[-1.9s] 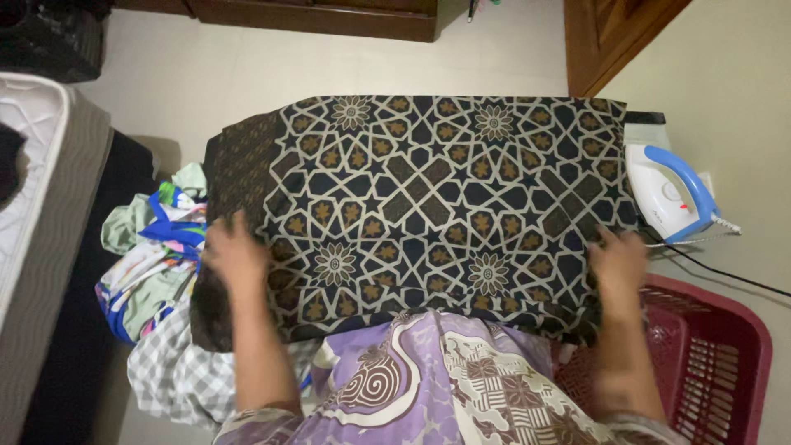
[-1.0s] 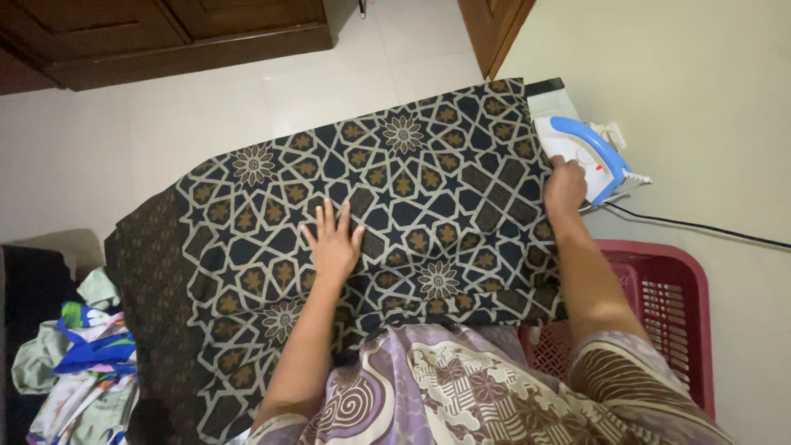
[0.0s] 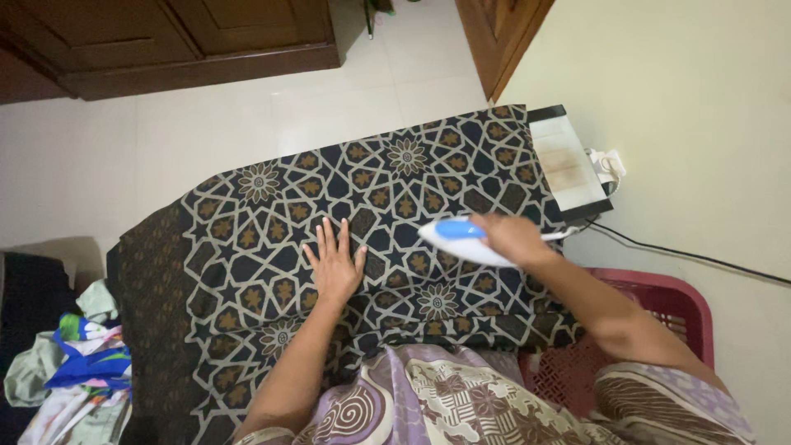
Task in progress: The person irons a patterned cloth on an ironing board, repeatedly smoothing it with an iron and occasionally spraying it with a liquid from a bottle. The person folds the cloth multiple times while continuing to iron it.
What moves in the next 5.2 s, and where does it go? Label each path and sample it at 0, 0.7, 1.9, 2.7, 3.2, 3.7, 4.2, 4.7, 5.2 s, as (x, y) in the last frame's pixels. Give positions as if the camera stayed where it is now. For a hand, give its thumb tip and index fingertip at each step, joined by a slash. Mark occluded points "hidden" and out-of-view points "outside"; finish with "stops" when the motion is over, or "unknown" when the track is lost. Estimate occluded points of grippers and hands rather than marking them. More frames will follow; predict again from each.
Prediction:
dark patterned cloth: (346, 257) (346, 257) (346, 257) (346, 257) (337, 257) (340, 258) (335, 259) (331, 263) (316, 266)
blue and white iron: (476, 241) (449, 246) (357, 242) (258, 241) (237, 229) (216, 206) (183, 224) (294, 202) (318, 243)
left hand: (364, 247)/(342, 219) (355, 251)/(334, 222) (253, 269)/(225, 252) (230, 285)/(196, 258) (164, 273)/(143, 263) (131, 273)/(132, 276) (134, 278)/(127, 279) (139, 280)/(121, 277) (247, 265)/(217, 250)
right hand: (485, 235)/(474, 221) (456, 238)/(446, 229) (364, 226)/(361, 218) (262, 224)/(264, 220) (239, 222)/(237, 212) (214, 195)/(213, 183) (180, 211)/(181, 205) (303, 182)/(304, 179) (319, 230)/(318, 225)

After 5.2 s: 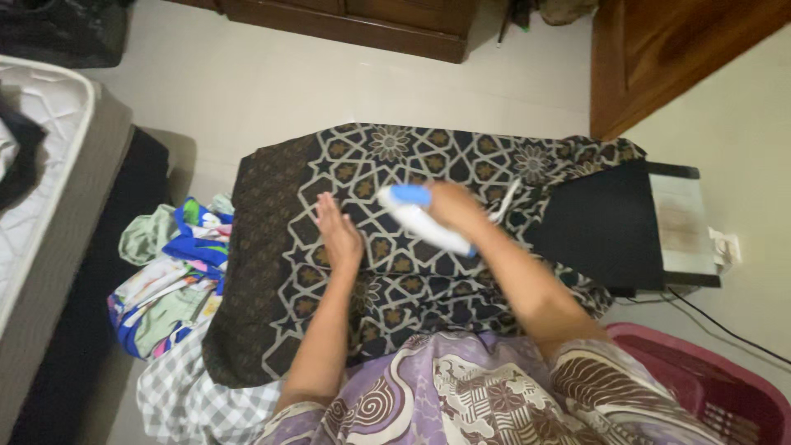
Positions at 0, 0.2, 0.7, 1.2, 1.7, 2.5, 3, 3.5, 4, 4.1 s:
dark patterned cloth: (395, 241) (395, 241) (395, 241) (395, 241) (395, 241) (395, 241) (432, 239) (439, 250) (448, 247) (448, 245)
blue and white iron: (426, 219) (424, 257) (491, 282) outside (692, 243) (706, 249) stops
left hand: (347, 217)/(327, 194) (340, 219)/(320, 196) (372, 226)/(358, 203) (428, 239)/(422, 210) (453, 240)/(448, 212) (439, 247)/(436, 222) (280, 211)/(259, 199) (248, 216)/(232, 222) (255, 261)/(231, 233) (258, 272)/(248, 245)
right hand: (427, 207)/(425, 202) (427, 245)/(427, 236) (489, 267)/(494, 254) (778, 273)/outside (689, 227)/(710, 225) (612, 239)/(629, 220) (607, 261)/(627, 268) (613, 244)/(628, 247) (638, 288)/(670, 262) (636, 298)/(655, 269)

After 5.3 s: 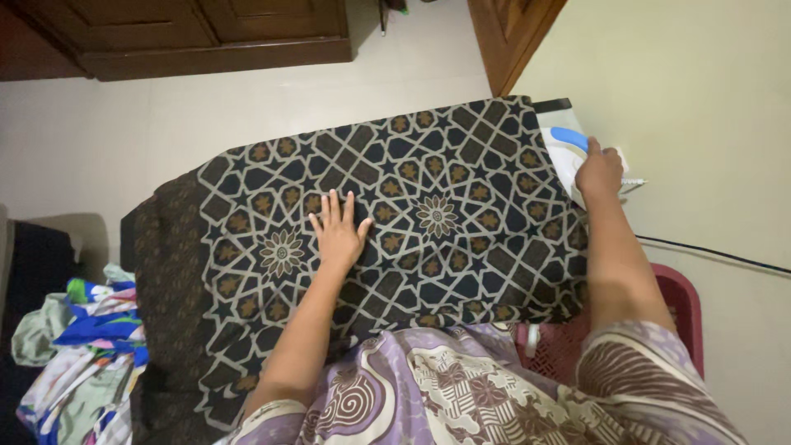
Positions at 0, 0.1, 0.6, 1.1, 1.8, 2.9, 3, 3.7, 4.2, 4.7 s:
blue and white iron: (578, 163) (576, 164) (569, 148) (499, 184) (437, 235) (497, 164) stops
white spray bottle with yellow nozzle: (533, 339) (533, 339) (533, 339) (533, 339) (533, 339) (526, 323) (526, 326) (585, 335) (447, 287) (320, 258)
left hand: (368, 220)/(346, 193) (367, 221)/(345, 196) (365, 222)/(344, 199) (360, 224)/(342, 199) (356, 226)/(339, 201) (356, 210)/(343, 186) (357, 211)/(343, 187) (356, 227)/(344, 200) (308, 266)/(289, 242) (255, 288)/(251, 276)
right hand: (590, 148)/(597, 141) (587, 153)/(588, 135) (579, 155)/(582, 133) (515, 167)/(515, 164) (450, 227)/(444, 220) (528, 320)/(522, 307) (525, 321)/(520, 307) (585, 314)/(591, 309) (435, 262)/(434, 258) (303, 244)/(306, 227)

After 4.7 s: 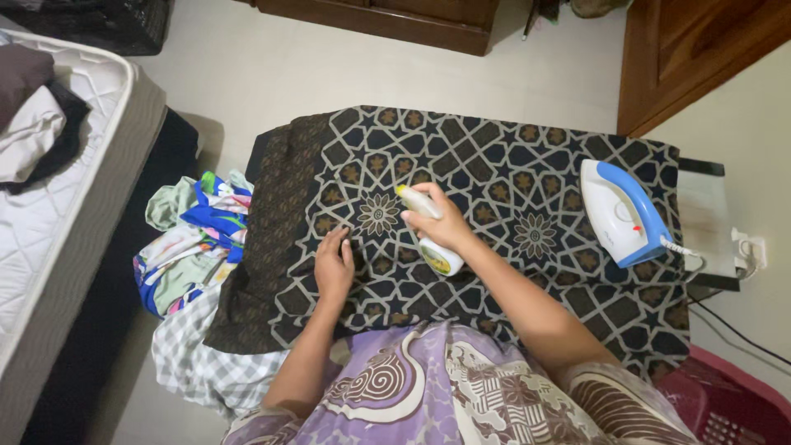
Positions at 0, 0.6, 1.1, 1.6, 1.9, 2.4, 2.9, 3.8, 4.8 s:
white spray bottle with yellow nozzle: (430, 232) (538, 258) (712, 347) (675, 365) (681, 372) (690, 323) outside (762, 411) (752, 391)
left hand: (346, 242)/(345, 230) (383, 245)/(384, 231) (482, 234)/(484, 208) (494, 225)/(495, 197) (492, 225)/(492, 199) (559, 277)/(580, 267) (557, 375)/(571, 377) (573, 370)/(596, 369) (600, 370)/(639, 365)
right hand: (407, 215)/(412, 199) (529, 221)/(530, 218) (708, 327)/(747, 332) (671, 353)/(709, 364) (666, 357)/(693, 368) (652, 316)/(670, 320) (719, 427)/outside (705, 390)/(721, 397) (699, 379)/(726, 392)

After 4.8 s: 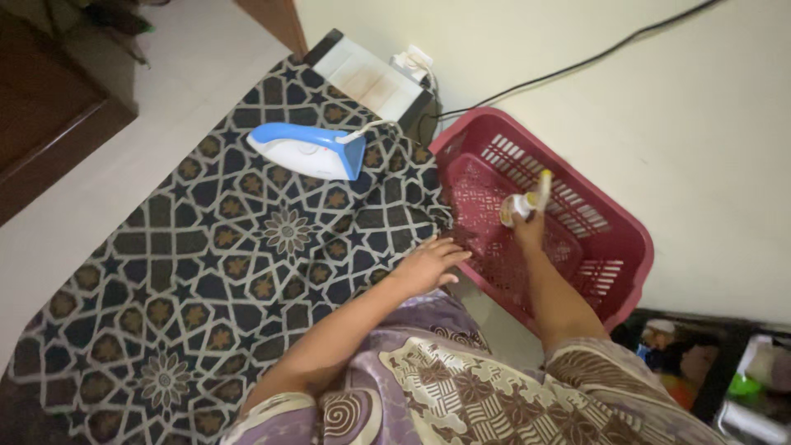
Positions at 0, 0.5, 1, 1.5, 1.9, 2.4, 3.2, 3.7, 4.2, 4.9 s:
dark patterned cloth: (222, 278) (222, 278) (222, 278) (222, 278) (222, 278) (222, 278) (222, 278) (213, 316) (240, 291) (244, 300)
blue and white iron: (309, 151) (309, 151) (302, 203) (338, 172) (369, 82) (222, 304) (160, 365) (72, 326) (43, 362) (65, 397)
white spray bottle with yellow nozzle: (525, 201) (500, 238) stops
left hand: (454, 282)/(468, 252) (231, 296)/(201, 283) (203, 336)/(168, 327) (194, 341)/(161, 330) (187, 341)/(154, 330) (177, 358)/(145, 343) (130, 405)/(100, 399) (41, 431)/(23, 433) (7, 416)/(9, 419) (30, 440)/outside
right hand: (513, 204)/(532, 193) (388, 179)/(384, 158) (303, 188)/(283, 171) (346, 154)/(334, 144) (361, 77)/(351, 52) (229, 312)/(225, 295) (181, 359)/(172, 342) (75, 324)/(67, 307) (47, 351)/(44, 340) (66, 381)/(64, 373)

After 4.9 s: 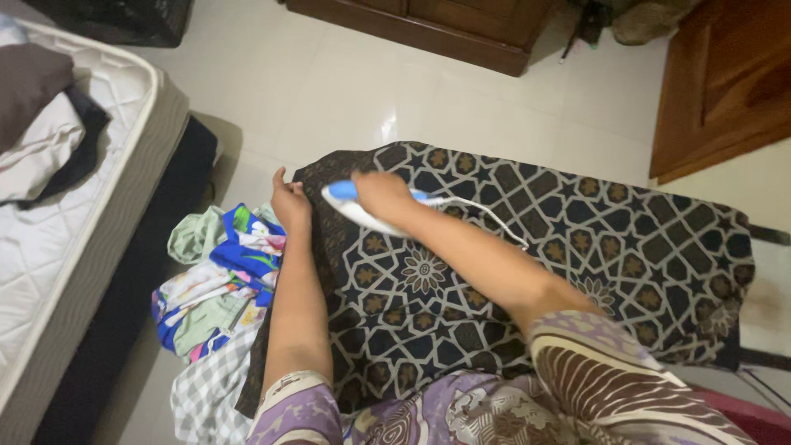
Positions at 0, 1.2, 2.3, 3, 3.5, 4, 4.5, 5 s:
blue and white iron: (368, 206) (635, 227) (742, 291) (782, 309) (779, 297) (790, 312) stops
left hand: (297, 186)/(281, 171) (458, 214)/(439, 186) (451, 211)/(432, 184) (439, 245)/(437, 221) (471, 292)/(468, 266) (416, 303)/(417, 288) (423, 285)/(419, 282) (398, 346)/(398, 346)
right hand: (363, 191)/(364, 185) (643, 208)/(652, 203) (740, 261)/(769, 265) (778, 288)/outside (766, 274)/outside (666, 324)/(696, 317) (597, 329)/(604, 323) (584, 395)/(585, 398)

